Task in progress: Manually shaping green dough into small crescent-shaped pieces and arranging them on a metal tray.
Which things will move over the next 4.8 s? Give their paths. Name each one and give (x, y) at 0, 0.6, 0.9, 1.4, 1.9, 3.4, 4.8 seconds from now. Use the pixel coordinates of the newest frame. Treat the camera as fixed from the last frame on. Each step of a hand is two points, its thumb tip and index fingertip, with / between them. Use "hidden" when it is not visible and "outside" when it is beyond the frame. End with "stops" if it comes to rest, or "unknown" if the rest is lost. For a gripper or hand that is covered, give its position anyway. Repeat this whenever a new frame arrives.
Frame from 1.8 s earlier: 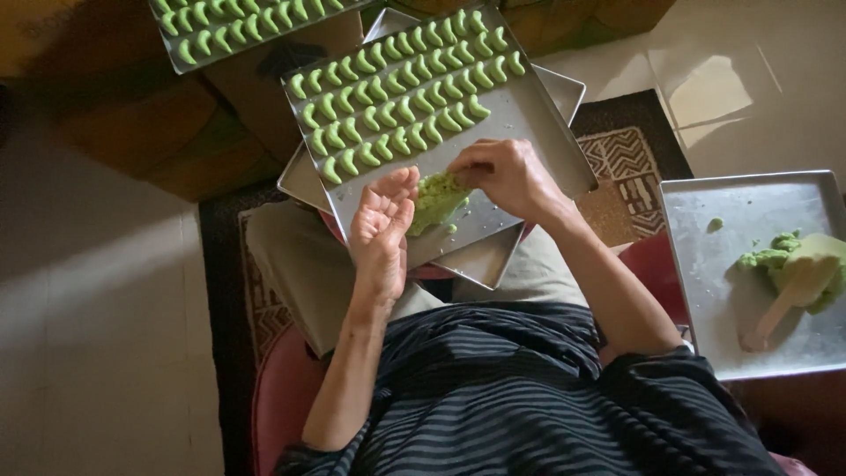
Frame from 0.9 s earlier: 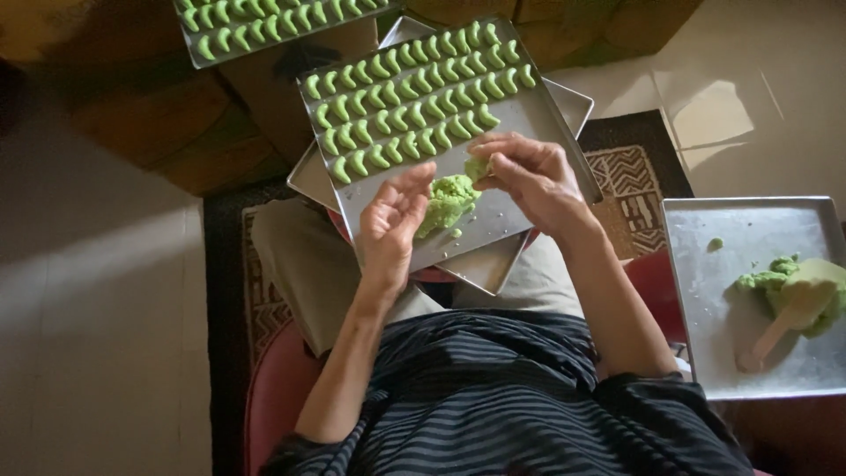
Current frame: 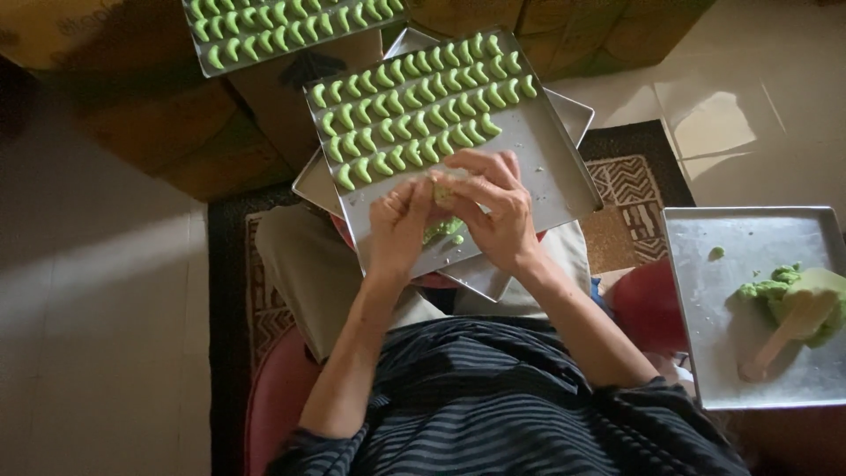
small green dough piece: (443, 190) (446, 192) (451, 192) hidden hidden (434, 196) (507, 125)
left hand: (437, 177)/(456, 202) (438, 190)/(448, 220) (452, 181)/(468, 213) (376, 153)/(447, 130) (345, 148)/(411, 110) (389, 154)/(436, 131) (401, 199)/(407, 181)
right hand: (440, 194)/(435, 176) (452, 194)/(452, 182) (446, 197)/(448, 184) (425, 262)/(408, 191) (429, 287)/(408, 216) (441, 194)/(435, 183) (502, 117)/(503, 113)

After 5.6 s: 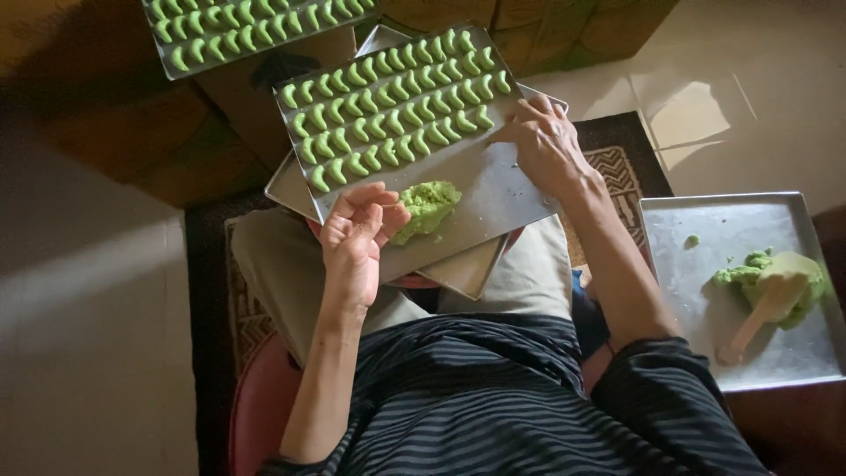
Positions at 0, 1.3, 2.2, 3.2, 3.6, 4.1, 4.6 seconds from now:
small green dough piece: hidden hidden hidden (460, 183) (449, 185) (437, 196) (428, 201)
left hand: (377, 204)/(381, 186) (390, 213)/(394, 197) (410, 223)/(416, 214) (462, 204)/(454, 180) (444, 187)/(454, 186) (441, 199)/(457, 188) (398, 194)/(407, 173)
right hand: (516, 135)/(499, 149) (417, 216)/(417, 211) (434, 217)/(424, 200) (463, 187)/(468, 176) (452, 192)/(458, 179) (442, 200)/(440, 188) (437, 249)/(429, 249)

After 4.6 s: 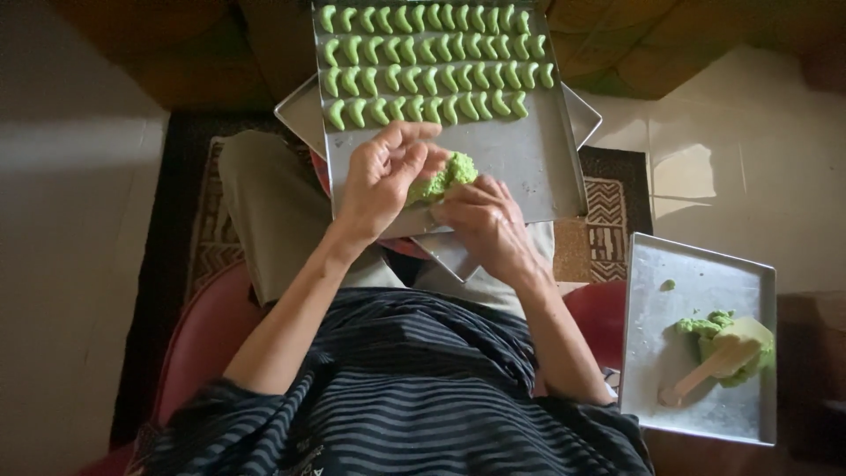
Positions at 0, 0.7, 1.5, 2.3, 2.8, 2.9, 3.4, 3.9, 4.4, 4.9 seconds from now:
small green dough piece: (453, 164) (438, 166) hidden hidden hidden (441, 169) (491, 145) (481, 133) (560, 94) (538, 106)
left hand: (425, 147)/(439, 130) (392, 100)/(462, 83) (386, 77)/(444, 60) (394, 72)/(464, 64) (405, 88)/(473, 85) (408, 93)/(474, 79) (472, 119)/(470, 122) (457, 120)/(474, 126) (435, 115)/(443, 97) (423, 134)/(431, 118)
right hand: (442, 219)/(435, 216) (441, 155)/(429, 149) (450, 229)/(425, 158) (443, 259)/(419, 161) (471, 228)/(428, 149) (478, 192)/(456, 135) (491, 149)/(496, 130) (484, 138)/(491, 117) (572, 98)/(572, 78) (539, 95)/(535, 94)

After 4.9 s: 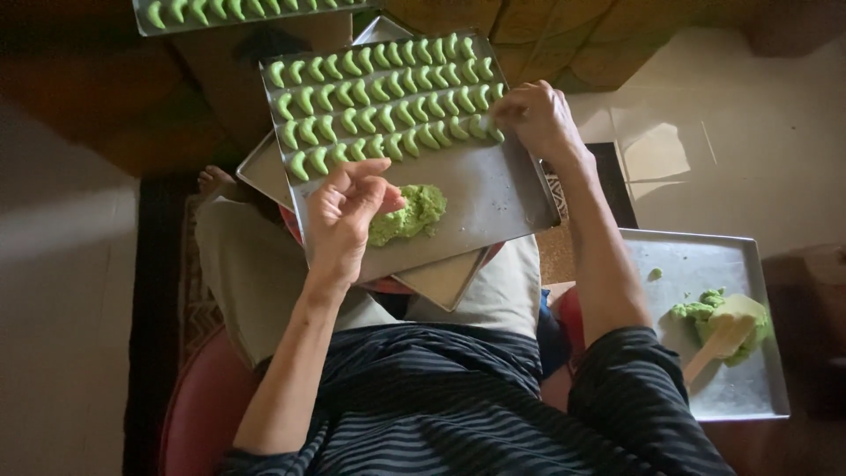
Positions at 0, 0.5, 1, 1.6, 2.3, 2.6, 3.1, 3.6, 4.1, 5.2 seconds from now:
small green dough piece: hidden hidden hidden hidden (431, 193) (425, 192) (416, 199) (393, 193) (405, 200) hidden
left hand: (382, 182)/(389, 166) (364, 196)/(373, 184) (376, 212)/(378, 187) (400, 224)/(400, 196) (440, 213)/(428, 176) (425, 204)/(424, 188) (417, 200)/(414, 185) (383, 190)/(390, 173) (394, 201)/(387, 177) (365, 168)/(413, 149)
right hand: (495, 118)/(491, 118) (514, 126)/(504, 126) (484, 138)/(481, 136) (429, 196)/(422, 187) (441, 193)/(441, 173) (428, 202)/(431, 173) (417, 207)/(416, 192) (421, 197)/(420, 189) (429, 204)/(422, 193) (400, 206)/(397, 196)

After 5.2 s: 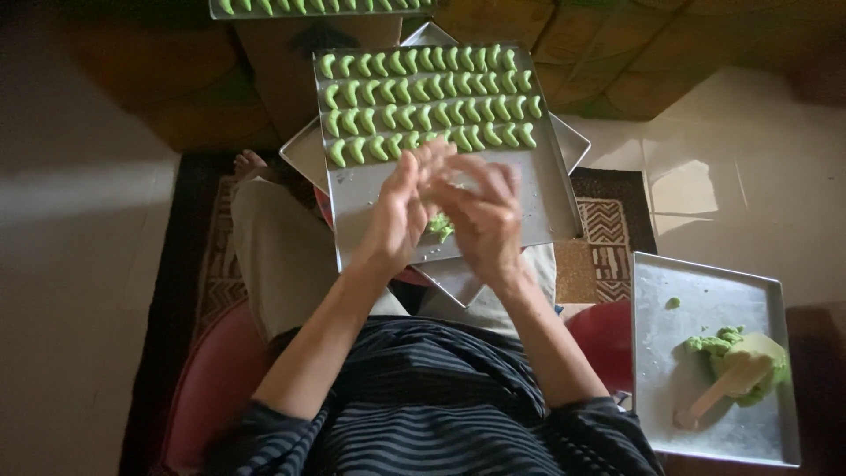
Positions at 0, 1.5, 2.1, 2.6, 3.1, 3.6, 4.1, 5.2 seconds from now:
small green dough piece: hidden hidden hidden (423, 215) (447, 185) (450, 183) (560, 121) (536, 130)
left hand: (403, 152)/(448, 143) (362, 120)/(419, 95) (359, 126)/(417, 103) (388, 147)/(453, 130) (415, 151)/(451, 146) (444, 180)/(458, 182) (404, 180)/(411, 159) (358, 180)/(361, 166)
right hand: (430, 194)/(428, 184) (432, 302)/(409, 202) (432, 293)/(411, 210) (451, 246)/(428, 175) (451, 187)/(448, 170) (455, 182)/(454, 166) (570, 118)/(571, 106) (542, 138)/(536, 121)

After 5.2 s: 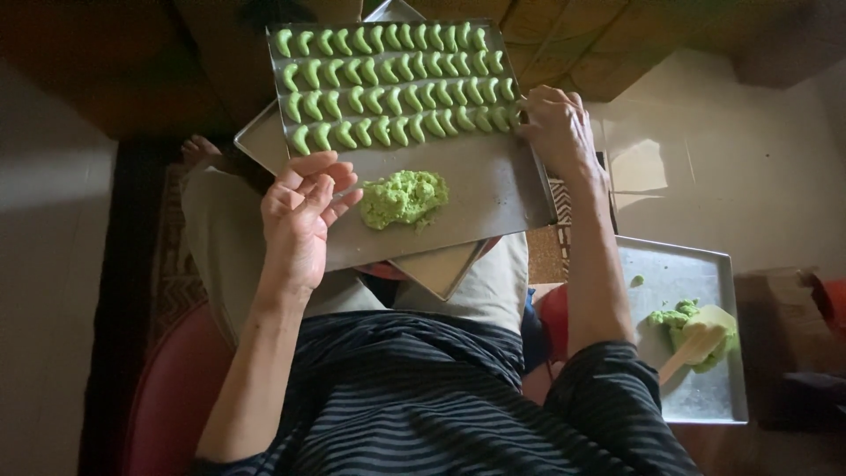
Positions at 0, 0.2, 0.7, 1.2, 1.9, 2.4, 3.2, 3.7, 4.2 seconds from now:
large lump of green dough: (403, 200) (403, 200) (403, 200) (367, 218) (466, 194) (473, 193) (465, 196) (458, 198) (458, 198)
small green dough piece: hidden hidden hidden hidden hidden hidden (424, 185) (402, 173) (382, 162)
left hand: (331, 176)/(334, 160) (331, 176)/(331, 160) (310, 173)/(320, 159) (299, 181)/(321, 165) (340, 195)/(348, 183) (347, 200)/(358, 184) (298, 183)/(311, 160) (283, 185)/(295, 154) (284, 186)/(298, 157)
right hand: (518, 125)/(512, 107) (528, 122)/(518, 98) (433, 181)/(425, 151) (363, 237)/(363, 204) (491, 198)/(492, 170) (508, 192)/(510, 177) (416, 192)/(413, 183) (327, 197)/(330, 196) (375, 166)/(371, 165)

